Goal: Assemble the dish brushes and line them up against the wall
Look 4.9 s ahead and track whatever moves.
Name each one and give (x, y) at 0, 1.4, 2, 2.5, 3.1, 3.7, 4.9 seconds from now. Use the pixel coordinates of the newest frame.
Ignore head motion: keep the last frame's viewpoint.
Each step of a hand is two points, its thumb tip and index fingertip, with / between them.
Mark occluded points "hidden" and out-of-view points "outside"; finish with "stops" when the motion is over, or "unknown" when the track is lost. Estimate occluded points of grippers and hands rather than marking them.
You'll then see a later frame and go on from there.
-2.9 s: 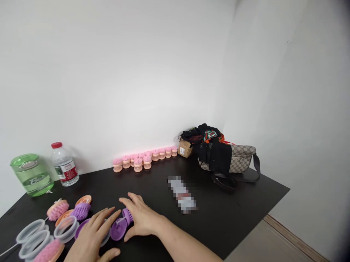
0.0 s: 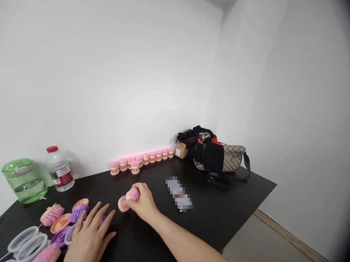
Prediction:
pink brush head: (133, 194) (122, 218) (123, 217) (125, 228) (131, 211) (125, 217) (116, 251)
clear plastic brush body: (127, 200) (111, 227) (111, 227) (112, 237) (91, 247) (90, 230) (101, 232)
peach round cap: (123, 205) (103, 234) (104, 235) (104, 244) outside (101, 232) (126, 214)
left hand: (112, 226)/(114, 212) (116, 235)/(111, 222) (116, 234)/(110, 222) (119, 246)/(111, 237) (89, 231)/(109, 239) (98, 236)/(101, 213) (114, 234)/(110, 216)
right hand: (127, 204)/(132, 188) (110, 244)/(112, 214) (113, 247)/(115, 210) (121, 242)/(116, 227) (131, 214)/(126, 216) (124, 221)/(122, 204) (125, 219)/(127, 208)

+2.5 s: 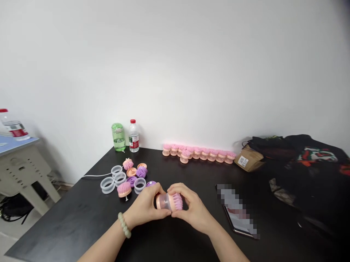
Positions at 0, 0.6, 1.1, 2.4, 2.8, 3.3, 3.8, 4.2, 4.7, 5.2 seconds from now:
pink brush head: (176, 202) (185, 193) (174, 193) (168, 215) (168, 215) (171, 215) (164, 197) hidden hidden hidden
clear plastic brush body: (166, 202) (152, 199) (153, 187) (158, 193) (161, 193) (159, 188) (155, 180) (152, 175) stops
peach round cap: (159, 202) (143, 203) (159, 194) (174, 191) (171, 189) (172, 191) (173, 191) (165, 186) (165, 184) (163, 180)
clear plastic brush body: (184, 159) (184, 159) (184, 159) (184, 159) (184, 159) (184, 159) (184, 159) (184, 159) (180, 168) (174, 180)
left hand: (169, 212)/(163, 201) (152, 187)/(163, 202) (159, 195)/(160, 179) (165, 200)/(164, 185) (154, 196)/(167, 183) (179, 227)/(182, 203) (168, 202)/(170, 189) (162, 196)/(168, 184) (167, 205)/(174, 194) (165, 207)/(169, 192)
right hand: (171, 211)/(170, 197) (184, 195)/(181, 194) (172, 195)/(172, 181) (172, 194)/(174, 186) (176, 196)/(172, 183) (179, 214)/(173, 184) (171, 205)/(169, 184) (165, 200)/(165, 177) (182, 160)/(185, 151) (179, 161)/(179, 156)

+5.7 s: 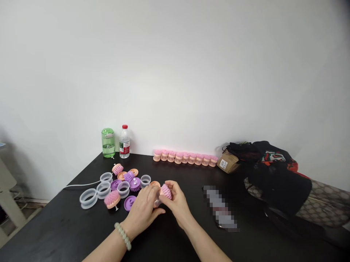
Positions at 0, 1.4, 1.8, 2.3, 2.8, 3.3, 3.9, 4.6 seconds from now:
pink brush head: (166, 192) (169, 198) (171, 203) (175, 195) (170, 194) (170, 194) (170, 194) (161, 196)
clear plastic brush body: (159, 200) (158, 201) (159, 205) (150, 193) (152, 196) (155, 200) (152, 201) (146, 207)
peach round cap: hidden hidden (153, 206) (155, 200) (159, 199) (162, 201) (178, 194) (168, 205)
left hand: (162, 205)/(162, 188) (161, 205)/(162, 199) (162, 214)/(159, 202) (157, 200)/(156, 184) (161, 204)/(157, 189) (164, 209)/(158, 194) (158, 205)/(159, 193) (140, 225)/(156, 191)
right hand: (161, 195)/(165, 183) (162, 210)/(162, 189) (164, 216)/(163, 201) (169, 201)/(170, 193) (161, 207)/(162, 187) (158, 211)/(158, 192) (177, 199)/(178, 190) (158, 220)/(161, 184)

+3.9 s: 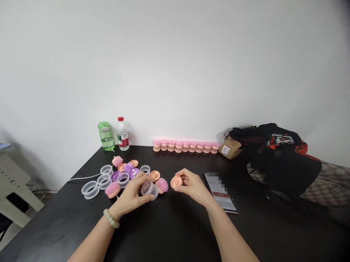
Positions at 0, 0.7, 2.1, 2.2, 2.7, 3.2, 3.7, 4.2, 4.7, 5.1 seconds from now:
pink brush head: hidden (143, 179) (131, 168) stops
pink brush head: (162, 186) (158, 186) (142, 169) stops
clear plastic brush body: (149, 191) (145, 196) (131, 176) stops
peach round cap: (177, 183) (168, 193) (151, 173) stops
pink brush head: (179, 144) (179, 144) (179, 144) (177, 144) (181, 147) (176, 159) (163, 187) stops
clear plastic brush body: (178, 148) (178, 148) hidden hidden (178, 148) (174, 156) (154, 187) stops
peach round cap: (178, 151) (178, 151) hidden hidden (176, 149) (173, 154) (149, 187) (151, 186) (149, 188) (149, 189)
left hand: (155, 195)/(156, 183) (140, 212)/(154, 181) (150, 199)/(157, 177) (152, 204)/(160, 182) (150, 202)/(159, 181) (151, 199)/(157, 181) (152, 193)/(157, 176) (159, 197)/(157, 180) (156, 195)/(156, 185) (155, 196)/(155, 186)
right hand: (175, 188)/(176, 179) (158, 207)/(160, 174) (173, 151)/(174, 143) (178, 150)/(178, 142) (176, 150)/(177, 146) (174, 158)/(176, 153) (162, 182)/(157, 181) (161, 192)/(159, 180) (160, 195)/(162, 175) (160, 194)/(161, 175)

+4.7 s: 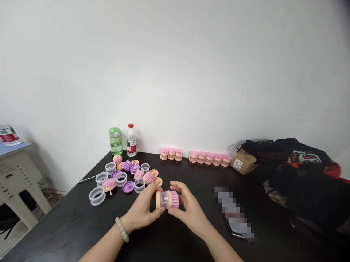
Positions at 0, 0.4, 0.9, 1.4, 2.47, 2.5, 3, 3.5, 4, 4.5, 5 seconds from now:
clear plastic brush body: (139, 186) (139, 186) (139, 186) (139, 186) (139, 186) (139, 186) (139, 186) (139, 186) (139, 186) (128, 170) (128, 172)
pink brush head: (174, 199) (174, 200) (172, 203) (179, 195) hidden hidden (163, 197) (163, 197) (156, 191) (146, 178) (147, 173)
clear plastic brush body: (165, 199) (164, 201) (161, 205) (158, 202) (159, 201) (159, 201) (158, 201) (147, 201) (142, 193) (139, 187) (136, 181)
peach round cap: (158, 199) (158, 201) (155, 206) (154, 213) (167, 203) (167, 203) (171, 203) (175, 200) (163, 197) (155, 181) (157, 181)
clear plastic brush body: (178, 156) (178, 156) (178, 156) (178, 156) (178, 156) (178, 156) (178, 156) (178, 156) (178, 156) (178, 156) (175, 165)
peach round cap: (178, 159) (178, 159) (178, 159) (178, 159) (178, 159) (178, 159) (178, 159) (178, 159) (178, 159) (178, 159) (174, 167)
left hand: (164, 208)/(163, 196) (163, 209)/(163, 197) (166, 213)/(164, 198) (154, 206)/(162, 193) (165, 212)/(164, 196) (165, 212)/(164, 196) (161, 198)/(158, 198) (148, 208)/(153, 194) (148, 200)/(161, 187) (138, 186)/(147, 173) (150, 196)/(160, 180)
right hand: (168, 208)/(170, 186) (168, 208)/(169, 186) (166, 216)/(166, 199) (176, 204)/(174, 190) (162, 212)/(163, 195) (162, 213)/(163, 196) (168, 211)/(165, 194) (175, 207)/(176, 198) (157, 205)/(157, 185) (149, 186)/(150, 171) (176, 156)/(178, 148)

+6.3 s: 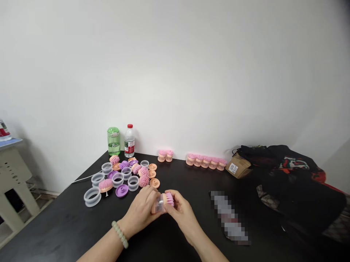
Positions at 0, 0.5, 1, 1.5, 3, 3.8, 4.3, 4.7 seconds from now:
pink brush head: (168, 200) (168, 202) (169, 215) (175, 199) hidden (182, 199) (158, 192) (153, 189)
clear plastic brush body: (159, 204) (158, 203) (160, 203) (153, 193) (157, 201) (144, 199) hidden hidden
peach round cap: (158, 195) (153, 205) (153, 206) (148, 196) (163, 203) (173, 197) (148, 199) (148, 198)
left hand: (164, 207)/(162, 200) (167, 217)/(159, 200) (167, 214)/(161, 199) (157, 198)/(155, 191) (158, 188)/(155, 201) (141, 206)/(149, 192) (150, 217)/(154, 188) (147, 206)/(154, 183)
right hand: (164, 205)/(164, 194) (165, 211)/(167, 189) (163, 215)/(166, 191) (172, 194)/(172, 193) (168, 207)/(158, 205) (175, 205)/(171, 192) (163, 206)/(161, 186) (162, 208)/(155, 185)

